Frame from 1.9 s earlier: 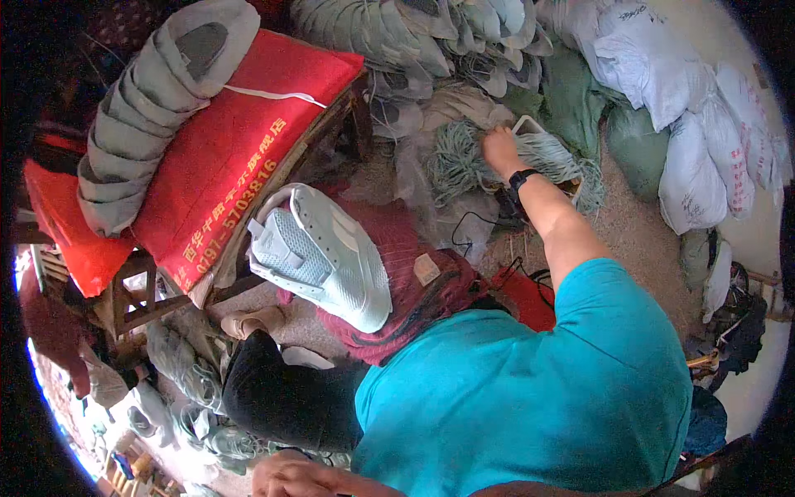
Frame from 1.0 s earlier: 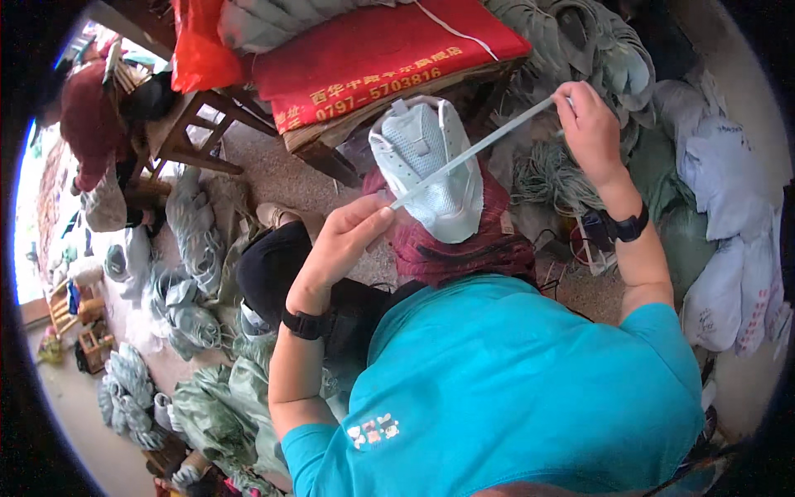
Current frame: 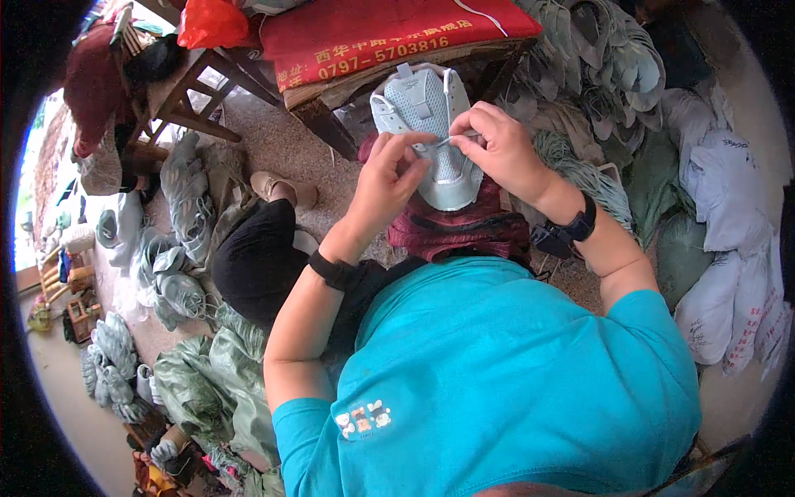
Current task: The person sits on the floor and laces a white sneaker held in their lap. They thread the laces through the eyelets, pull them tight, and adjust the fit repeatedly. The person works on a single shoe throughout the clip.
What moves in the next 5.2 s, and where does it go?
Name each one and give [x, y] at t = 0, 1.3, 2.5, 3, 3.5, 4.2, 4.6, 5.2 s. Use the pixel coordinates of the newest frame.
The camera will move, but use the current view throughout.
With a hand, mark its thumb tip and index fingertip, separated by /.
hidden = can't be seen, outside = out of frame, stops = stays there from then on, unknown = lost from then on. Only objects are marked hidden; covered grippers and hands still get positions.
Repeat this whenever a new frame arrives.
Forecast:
pale blue-grey shoelace: [440, 143] [443, 138] [424, 139] [435, 138] [445, 136] stops
left hand: [425, 163]/[429, 140] [432, 163]/[437, 137] [363, 150]/[364, 140] [187, 255]/[187, 250] [394, 143]/[409, 148] [415, 160]/[421, 173] [417, 159]/[407, 167] [406, 161]/[403, 137]
right hand: [459, 137]/[460, 131] [455, 136]/[454, 129] [450, 142]/[444, 130] [526, 135]/[524, 129] [611, 147]/[609, 143] [488, 147]/[477, 134] [564, 145]/[553, 142] [585, 139]/[578, 132]

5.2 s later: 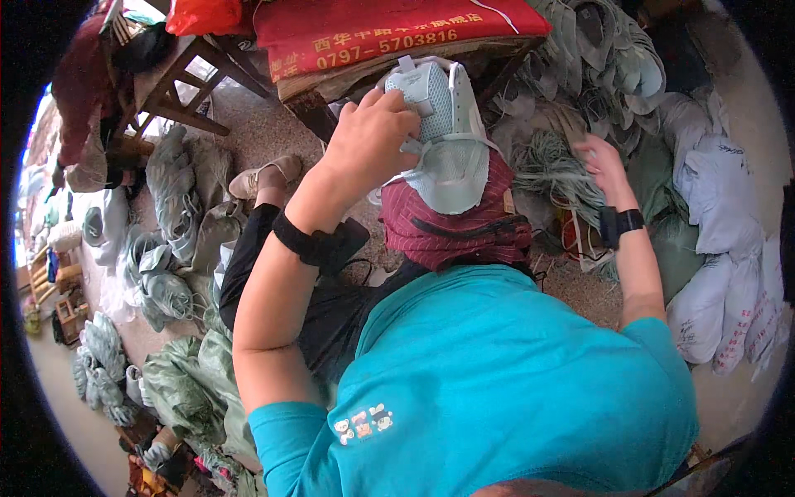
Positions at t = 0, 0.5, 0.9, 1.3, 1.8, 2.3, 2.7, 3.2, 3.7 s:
white sneaker upper: [437, 134] [440, 132] [444, 136] [444, 133] [445, 132] [438, 127] [443, 114] [443, 110] [435, 125]
pale blue-grey shoelace: [450, 138] [452, 136] [455, 137] [451, 131] [458, 124] [463, 114] [457, 116] [450, 119] [442, 123]
left hand: [407, 159]/[406, 133] [425, 132]/[413, 138] [419, 75]/[439, 89] [439, 98]/[456, 122] [453, 123]/[449, 119] [455, 124]/[444, 118] [465, 123]/[455, 114] [466, 123]/[458, 114] [430, 110]/[432, 105]
right hand: [587, 142]/[580, 134] [479, 127]/[478, 136] [467, 136]/[473, 150] [469, 143]/[476, 138] [476, 132]/[469, 111] [467, 122]/[479, 116] [479, 108]/[489, 105] [474, 100]/[494, 101] [439, 95]/[434, 107]

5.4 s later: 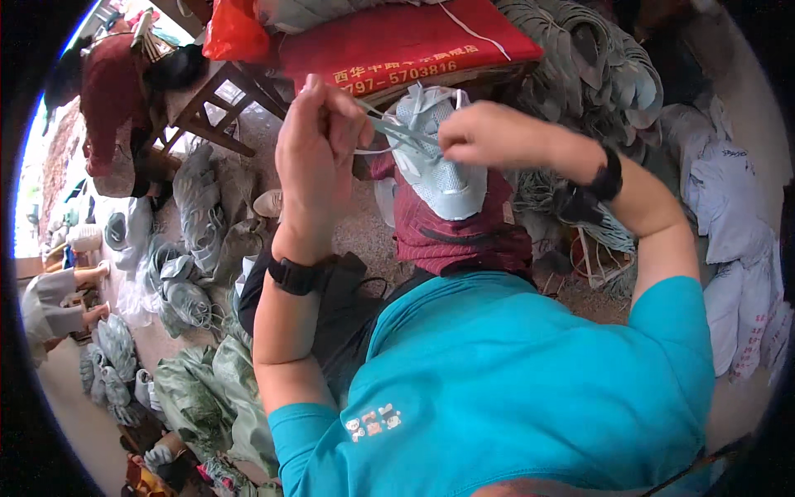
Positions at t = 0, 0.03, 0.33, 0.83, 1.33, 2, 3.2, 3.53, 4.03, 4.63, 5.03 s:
white sneaker upper: [439, 152] [439, 152] [433, 153] [435, 155] [451, 165] [440, 153] stops
pale blue-grey shoelace: [410, 137] [410, 137] [408, 134] [414, 137] [414, 137] [413, 137] [444, 153] [444, 153] [443, 155] [435, 162] [431, 161]
left hand: [310, 75]/[343, 119] [312, 75]/[346, 117] [344, 62]/[393, 97] [372, 57]/[419, 100] [413, 53]/[434, 144] [222, 97]/[246, 95] [402, 156]/[407, 155] [414, 158]/[407, 143] [413, 156]/[413, 119] [411, 165]/[422, 135] [421, 157]/[413, 150]
right hand: [452, 149]/[452, 144] [452, 164]/[452, 156] [438, 170]/[439, 159] [448, 185]/[448, 171] [431, 185]/[427, 170] [453, 54]/[432, 60] [465, 142]/[467, 149] [473, 143]/[481, 150] [468, 145]/[474, 136] [446, 146]/[447, 136] [446, 141]/[436, 132]

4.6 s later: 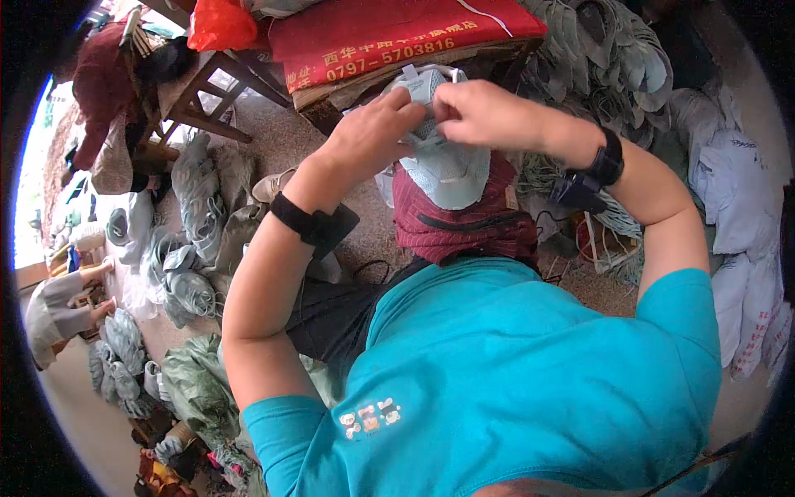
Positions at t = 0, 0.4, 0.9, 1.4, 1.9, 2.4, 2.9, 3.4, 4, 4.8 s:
pale blue-grey shoelace: [432, 144] [428, 144] [455, 126] [437, 137] [470, 133] [467, 136] [462, 121] [436, 128] [434, 126] [441, 128]
left hand: [408, 148]/[419, 117] [417, 139]/[409, 133] [446, 83]/[451, 92] [419, 78]/[414, 84] [449, 123]/[452, 113] [451, 123]/[454, 109] [449, 65]/[443, 86] [273, 133]/[276, 121] [148, 214]/[145, 217] [416, 141]/[419, 131]
right hand: [444, 127]/[445, 117] [444, 123]/[433, 113] [480, 91]/[473, 76] [464, 122]/[457, 113] [512, 130]/[507, 118] [472, 122]/[463, 103] [432, 101]/[420, 102] [503, 39]/[489, 44] [660, 52]/[660, 51] [479, 70]/[465, 56]

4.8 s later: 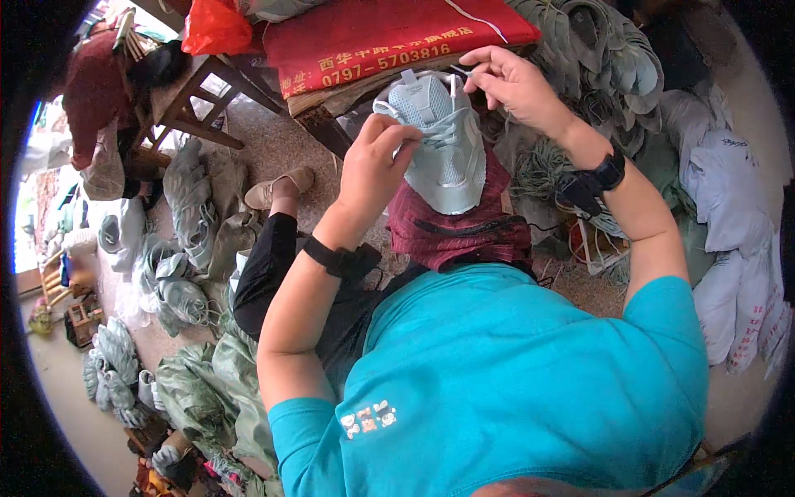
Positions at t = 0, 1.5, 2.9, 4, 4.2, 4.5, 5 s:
left hand: [411, 147]/[414, 138] [395, 144]/[397, 147] [401, 132]/[392, 132] [407, 127]/[401, 122] [409, 129]/[404, 124] stops
right hand: [474, 76]/[460, 62] [465, 114]/[464, 118] [455, 117]/[460, 111] [443, 106]/[436, 92] [438, 121]/[431, 108] [435, 114]/[427, 94] [429, 114]/[410, 97]

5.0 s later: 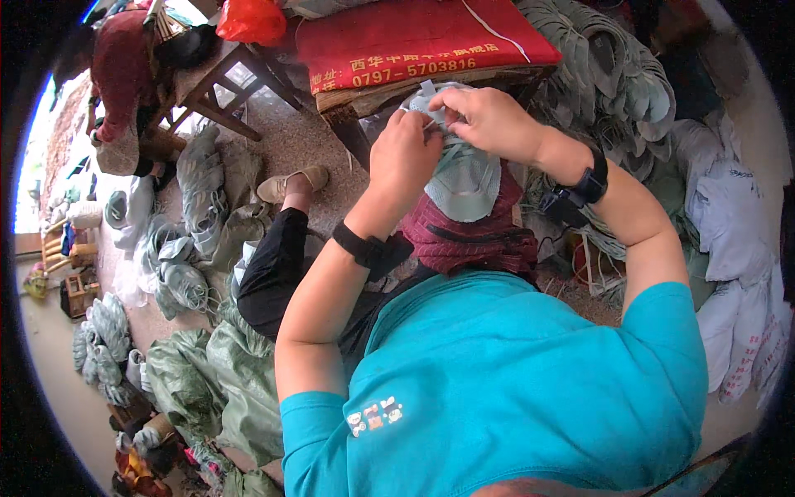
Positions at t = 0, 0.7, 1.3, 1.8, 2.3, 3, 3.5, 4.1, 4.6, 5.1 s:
pale blue-grey shoelace: [450, 144] [433, 160] [456, 141] [466, 132] [449, 146] [449, 132] [451, 133] [448, 136] [448, 135] [454, 132]
left hand: [436, 135]/[426, 125] [403, 137]/[405, 131] [421, 143]/[416, 135] [434, 136]/[431, 127] [427, 135]/[416, 125] [267, 131]/[275, 139] [413, 142]/[406, 127] [396, 129]/[403, 126] [256, 136]/[261, 124] [427, 148]/[423, 142]
right hand: [452, 123]/[436, 105] [430, 154]/[423, 147] [414, 248]/[413, 242] [435, 183]/[432, 176] [466, 117]/[473, 115] [632, 75]/[628, 75] [506, 92]/[494, 85] [476, 135]/[476, 123] [515, 90]/[508, 96] [591, 53]/[574, 53]

